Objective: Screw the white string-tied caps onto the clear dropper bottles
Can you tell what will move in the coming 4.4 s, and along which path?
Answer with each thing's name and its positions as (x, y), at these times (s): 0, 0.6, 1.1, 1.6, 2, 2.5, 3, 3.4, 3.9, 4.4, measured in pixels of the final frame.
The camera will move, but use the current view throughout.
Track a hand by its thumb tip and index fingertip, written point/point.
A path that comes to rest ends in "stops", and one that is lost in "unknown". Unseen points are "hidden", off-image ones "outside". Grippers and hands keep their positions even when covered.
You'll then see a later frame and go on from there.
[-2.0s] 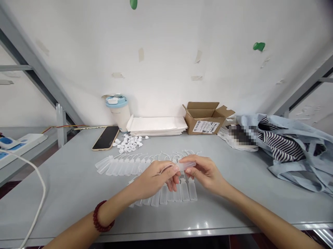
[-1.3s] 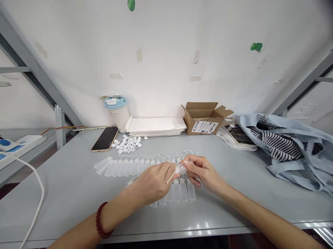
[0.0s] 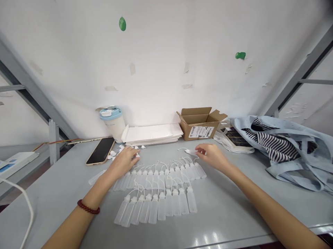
clear dropper bottle: (200, 170) (202, 170) (203, 163) (186, 183) (186, 180) (182, 179) (183, 177) (183, 176) (181, 178) (182, 182)
small white cap: (137, 156) (142, 156) (148, 157) (174, 174) (171, 171) (174, 178) (175, 179) (176, 180) (176, 182) (177, 184)
left hand: (139, 156)/(141, 154) (142, 157)/(142, 157) (151, 158)/(150, 157) (175, 175)/(180, 176) (172, 171)/(175, 175) (175, 177)/(175, 182) (174, 181)/(180, 181) (178, 180)/(181, 181) (174, 183)/(179, 186) (179, 187)/(175, 197)
right hand: (197, 152)/(195, 153) (199, 166)/(203, 171) (199, 160)/(201, 163) (182, 175)/(177, 179) (183, 172)/(178, 180) (179, 173)/(177, 171) (179, 171)/(178, 172) (178, 176)/(179, 178) (176, 176)/(183, 184) (179, 180)/(184, 190)

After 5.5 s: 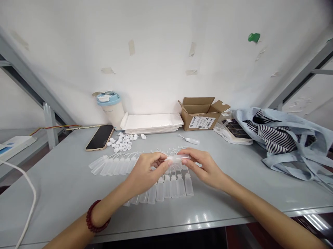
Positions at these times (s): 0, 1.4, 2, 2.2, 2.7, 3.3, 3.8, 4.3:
clear dropper bottle: (178, 160) (178, 164) (188, 141) (191, 142) (192, 140) (194, 137) stops
clear dropper bottle: hidden hidden (193, 159) (193, 159) (193, 159) (195, 159) (192, 151) (181, 159)
small white cap: (170, 160) (171, 164) (182, 139) (186, 141) (188, 139) (188, 135) stops
small white cap: hidden hidden hidden hidden (130, 146) (134, 147) (140, 142) (167, 158)
left hand: (172, 161)/(170, 170) (172, 162)/(167, 179) (127, 143)/(132, 144) (127, 146)/(132, 145) (130, 145)/(132, 146) (131, 148)/(136, 147) (140, 144)/(137, 144) (171, 159)/(169, 158)
right hand: (182, 159)/(177, 157) (183, 165)/(175, 159) (189, 143)/(186, 141) (191, 142)/(189, 142) (196, 142)/(196, 145) (195, 159)/(205, 162) (193, 153)/(200, 157) (182, 164)/(182, 163)

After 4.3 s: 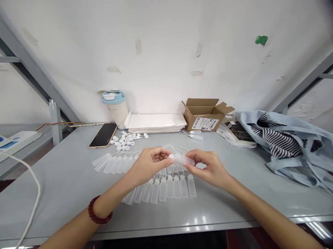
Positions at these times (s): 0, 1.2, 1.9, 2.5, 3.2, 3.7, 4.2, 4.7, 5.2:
small white cap: (171, 158) (173, 162) (175, 163) (174, 164) (176, 164) (177, 163) (175, 163) (176, 167) (176, 167)
left hand: (175, 159)/(173, 159) (177, 161)/(177, 165) (179, 163)/(179, 160) (179, 169)/(172, 173) (181, 165)/(176, 172) (181, 164)/(179, 164) (179, 167)/(179, 167) (178, 170)/(174, 177) (182, 170)/(175, 181)
right hand: (185, 165)/(186, 164) (185, 164)/(178, 159) (186, 166)/(179, 159) (184, 163)/(179, 164) stops

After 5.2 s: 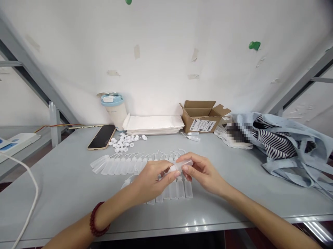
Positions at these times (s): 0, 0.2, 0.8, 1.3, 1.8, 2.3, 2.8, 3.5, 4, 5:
clear dropper bottle: (183, 165) (182, 165) (183, 165) (179, 166) (179, 167) (197, 142) stops
clear dropper bottle: hidden hidden hidden hidden hidden (189, 163) (189, 163) (191, 163) (186, 154) (180, 167)
small white cap: (173, 168) (174, 168) (175, 167) (173, 166) (174, 167) hidden hidden (193, 141) stops
small white cap: hidden hidden hidden hidden hidden hidden (131, 146) (136, 144) (169, 161) (172, 168)
left hand: (178, 170)/(172, 182) (176, 169)/(173, 184) (177, 171)/(171, 177) (173, 166)/(167, 181) (175, 173)/(169, 176) (127, 145)/(133, 144) (131, 145)/(133, 149) (138, 146)/(136, 146) (173, 164)/(172, 164) (175, 172)/(172, 173)
right hand: (182, 166)/(176, 164) (183, 166)/(176, 164) (183, 160)/(179, 166) (179, 167)/(177, 170) (180, 167)/(184, 179) (194, 139)/(195, 145) (187, 152)/(192, 156) (190, 161)/(196, 165) (185, 157)/(186, 154) (182, 169)/(175, 165)

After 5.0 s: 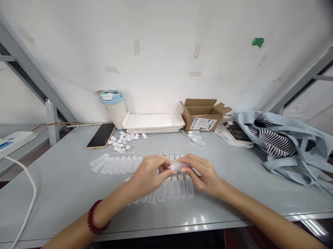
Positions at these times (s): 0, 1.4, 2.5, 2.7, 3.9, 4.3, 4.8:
clear dropper bottle: (181, 166) (182, 165) (180, 167) (181, 166) (196, 142) stops
small white cap: (173, 167) (173, 165) (173, 167) (174, 166) (191, 140) stops
left hand: (176, 171)/(174, 172) (177, 165)/(171, 179) (175, 169)/(167, 181) (174, 169)/(168, 178) (129, 143)/(133, 141) (131, 145)/(132, 146) (134, 144)/(132, 146)
right hand: (183, 168)/(176, 164) (185, 166)/(178, 162) (182, 163)/(179, 171) (182, 161)/(179, 170) (196, 144)/(194, 146) (185, 159)/(192, 166) (182, 159)/(194, 165)

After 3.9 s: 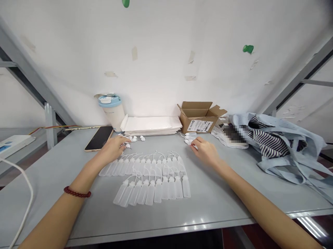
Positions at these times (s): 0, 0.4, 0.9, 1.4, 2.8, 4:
clear dropper bottle: (181, 165) (181, 165) (181, 164) (184, 151) (178, 160) (177, 162)
small white cap: (127, 145) (127, 146) (129, 147) (155, 148) (168, 160) (170, 164)
left hand: (127, 145)/(131, 144) (129, 147)/(130, 148) (132, 146)/(130, 148) (159, 148)/(156, 151) (173, 162)/(171, 160) (176, 166)/(173, 171)
right hand: (193, 145)/(191, 147) (182, 161)/(189, 168) (179, 160)/(191, 166) (183, 149)/(187, 156) (180, 162)/(174, 159) (183, 161)/(175, 160)

